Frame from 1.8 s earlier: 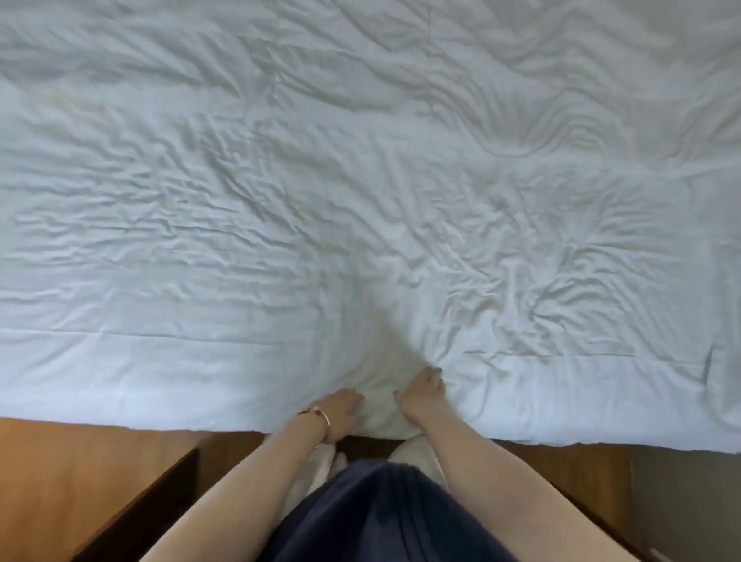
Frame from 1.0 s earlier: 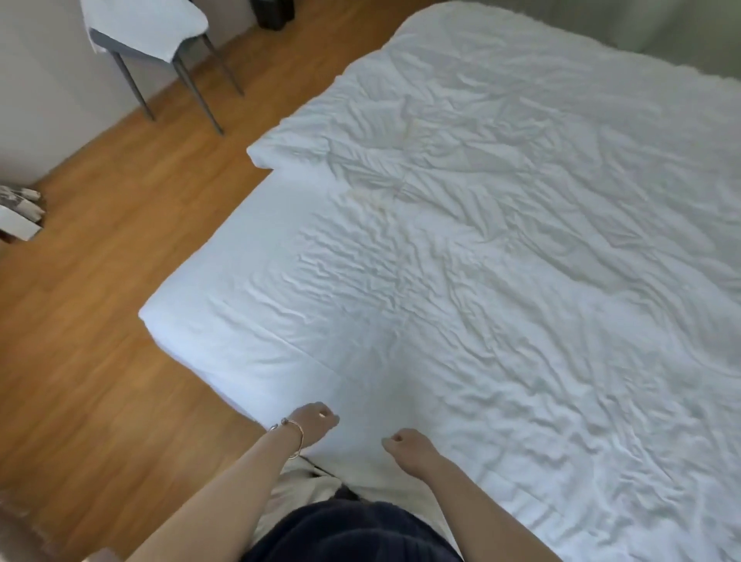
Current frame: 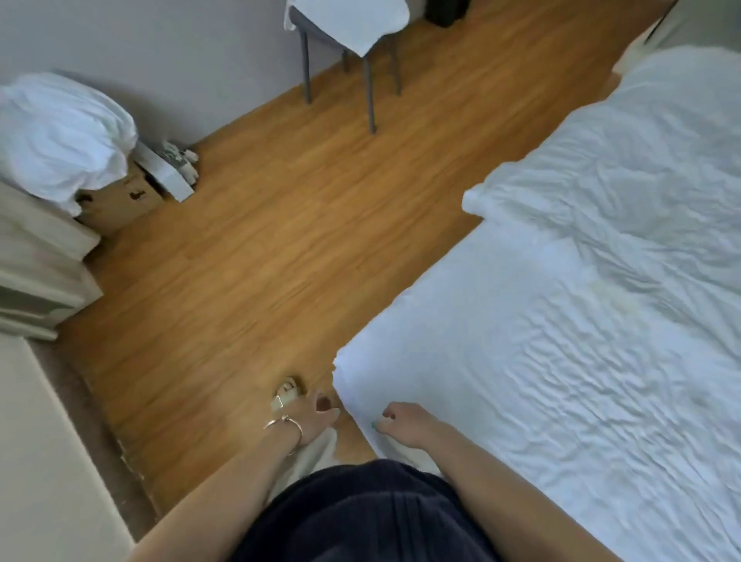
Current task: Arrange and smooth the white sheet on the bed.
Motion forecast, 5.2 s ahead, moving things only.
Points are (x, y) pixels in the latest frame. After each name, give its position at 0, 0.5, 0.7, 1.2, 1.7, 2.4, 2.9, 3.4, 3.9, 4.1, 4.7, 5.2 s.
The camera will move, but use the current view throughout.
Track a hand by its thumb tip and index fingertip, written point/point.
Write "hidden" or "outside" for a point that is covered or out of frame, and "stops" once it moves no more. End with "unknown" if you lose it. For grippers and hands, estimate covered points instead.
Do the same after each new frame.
white quilt: (643, 197) (643, 197) (643, 197) (643, 197) (643, 197) (643, 197) (643, 197) (714, 191) outside outside outside (604, 273)
left hand: (341, 409)/(326, 395) (227, 299)/(220, 310) (255, 243)/(250, 247) (358, 95)/(354, 105) (504, 15)/(495, 27) (672, 10)/(664, 21) (708, 49)/(718, 54) (701, 39)/(720, 45) outside (739, 17)/(740, 32) outside (605, 231)/(605, 244)
right hand: (377, 422)/(387, 424) (277, 290)/(290, 297) (288, 243)/(305, 247) (387, 109)/(401, 124) (508, 49)/(518, 72) (665, 31)/(673, 51) (700, 48)/(740, 52) (706, 45)/(738, 54) outside (704, 16)/outside (670, 69)/(716, 65) (543, 169)/(529, 186)

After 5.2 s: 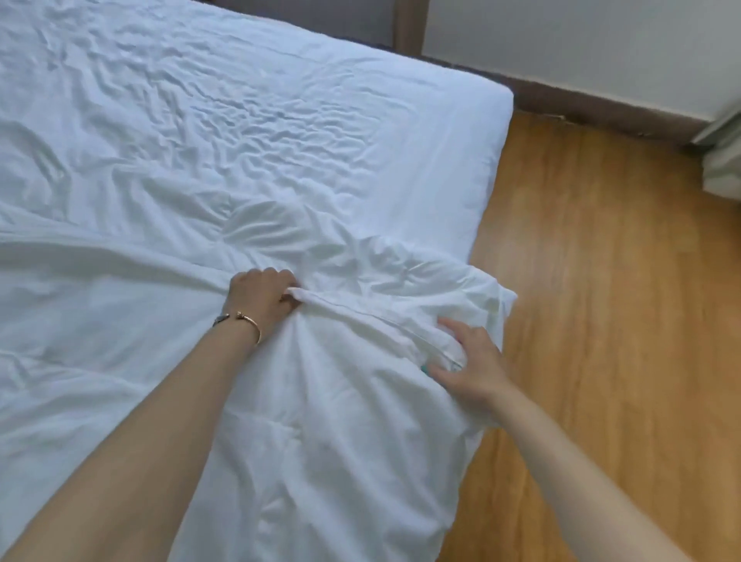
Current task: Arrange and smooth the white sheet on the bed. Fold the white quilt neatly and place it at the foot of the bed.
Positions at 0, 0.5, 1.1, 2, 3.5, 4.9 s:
white quilt: (249, 359) (257, 379) (290, 390) (231, 335) outside outside
left hand: (300, 291)/(293, 281) (275, 208)/(267, 204) (327, 224)/(326, 201) outside/(272, 532) unknown
right hand: (427, 365)/(436, 320) (479, 299)/(478, 286) (486, 284)/(500, 263) (348, 458)/(344, 408) unknown

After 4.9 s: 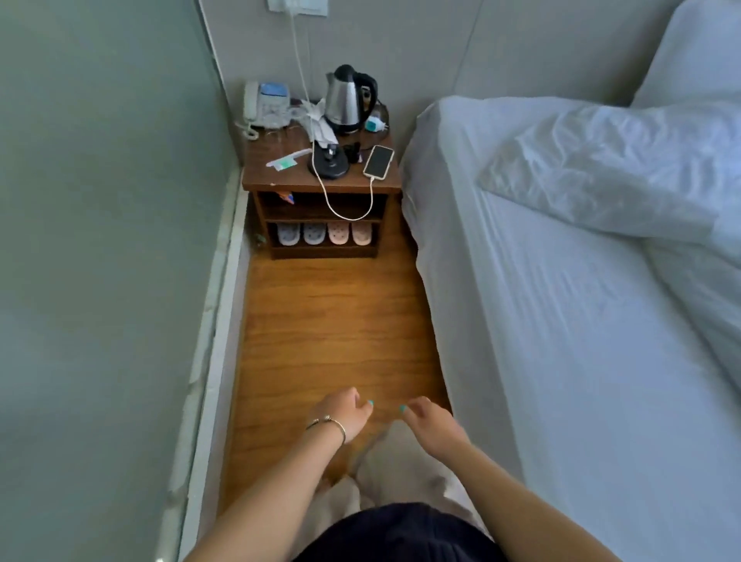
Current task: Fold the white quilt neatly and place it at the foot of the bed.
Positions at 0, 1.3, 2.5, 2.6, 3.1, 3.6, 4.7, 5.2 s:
white quilt: (648, 191) (648, 191) (740, 147) (723, 164) (694, 210) (692, 228) outside outside
left hand: (371, 401)/(361, 406) (526, 173)/(529, 158) outside (730, 151)/outside (670, 206)/(713, 192) (670, 217)/(702, 198) outside outside
right hand: (401, 408)/(409, 406) (531, 166)/(569, 172) outside outside (674, 214)/(721, 215) (678, 215)/(691, 233) outside outside

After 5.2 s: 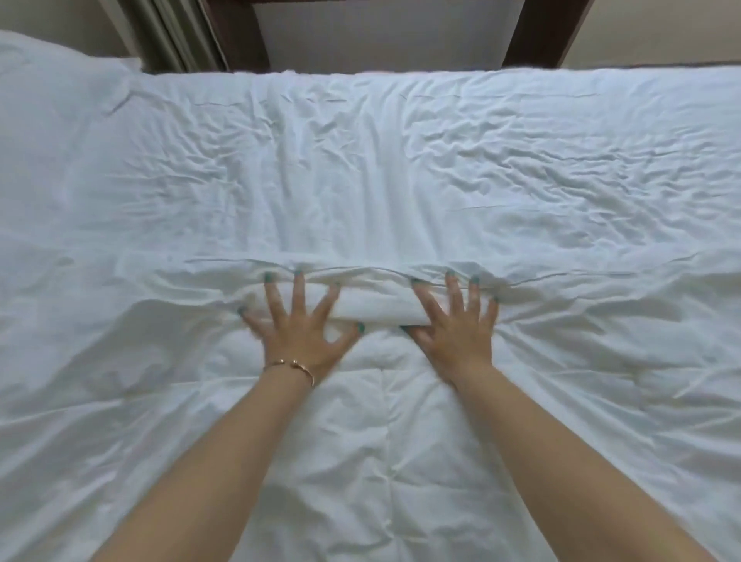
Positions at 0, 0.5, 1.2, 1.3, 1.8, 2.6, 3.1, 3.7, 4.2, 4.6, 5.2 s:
white quilt: (382, 406) (375, 388) (153, 395) (133, 396) (84, 382) (359, 450) (644, 393) (587, 381) (463, 393) (338, 377) (203, 392)
left hand: (359, 322)/(337, 281) (366, 321)/(343, 278) (32, 334)/(45, 279) outside outside (326, 407)/(328, 345) (592, 295)/(567, 267) (602, 301)/(584, 266) (485, 366)/(475, 327) (322, 340)/(304, 268) (147, 344)/(149, 294)
right hand: (403, 329)/(419, 291) (404, 320)/(417, 283) (69, 325)/(106, 242) (82, 353)/(138, 292) (69, 317)/(88, 253) (426, 441)/(453, 391) (699, 299)/(707, 230) (623, 292)/(629, 263) (616, 306)/(610, 288) (334, 326)/(348, 263) (250, 303)/(286, 283)

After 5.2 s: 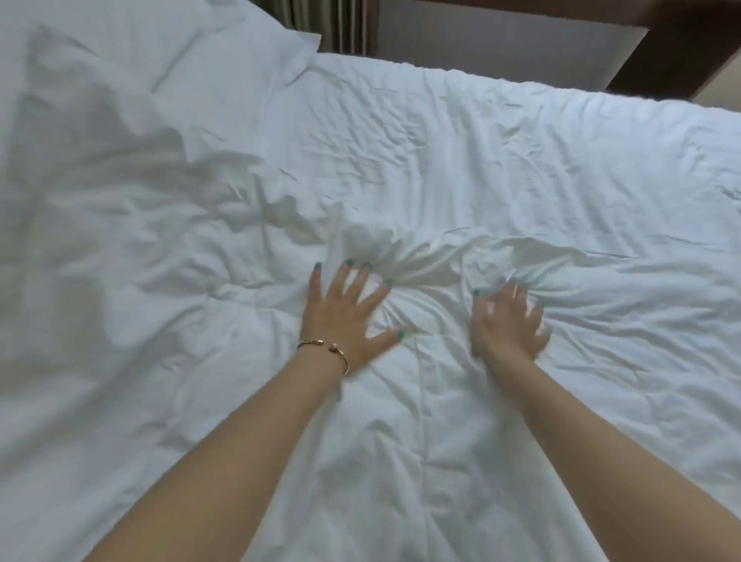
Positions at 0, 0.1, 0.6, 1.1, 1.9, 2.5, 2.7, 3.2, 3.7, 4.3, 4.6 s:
white quilt: (405, 382) (376, 382) (378, 369) (426, 377) (356, 386) (370, 365) (371, 361) (414, 376) (608, 394) (600, 445) (589, 430)
left hand: (402, 325)/(389, 273) (316, 316)/(295, 261) (196, 281)/(175, 232) (206, 272)/(189, 238) (206, 272)/(186, 234) (134, 452)/(98, 407) (80, 431)/outside (209, 428)/(164, 311) outside outside outside
right hand: (486, 297)/(514, 281) (423, 279)/(454, 260) (258, 301)/(279, 241) (263, 299)/(281, 239) (262, 291)/(285, 242) (225, 448)/(219, 397) (210, 429)/(206, 390) (319, 419)/(318, 335) outside outside outside

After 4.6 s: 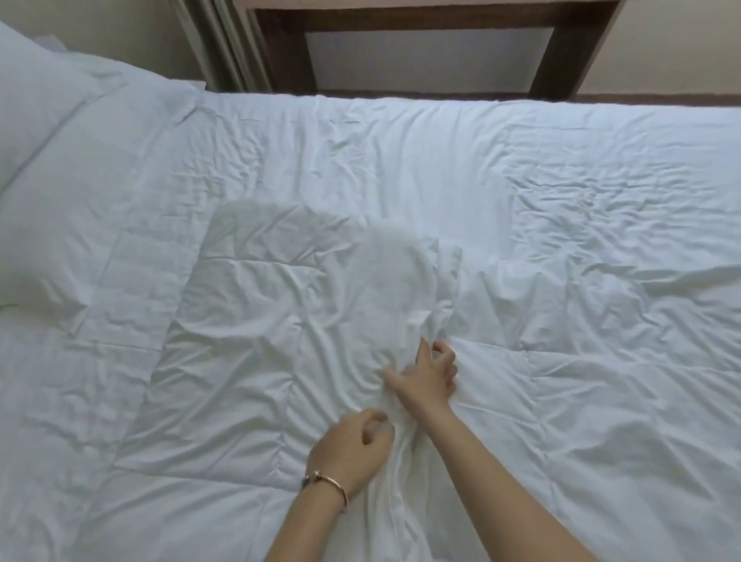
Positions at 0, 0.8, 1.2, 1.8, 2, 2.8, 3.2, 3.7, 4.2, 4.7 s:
white quilt: (440, 394) (452, 392) (434, 396) (388, 413) (394, 442) (494, 363) stops
left hand: (390, 424)/(391, 406) (421, 287)/(407, 254) (384, 374)/(376, 338) (283, 536)/(285, 477) outside/(266, 525) outside outside outside outside outside
right hand: (375, 368)/(410, 339) (461, 348)/(417, 348) (430, 387)/(452, 344) (342, 468)/(357, 427) outside/(341, 533) outside outside outside outside outside

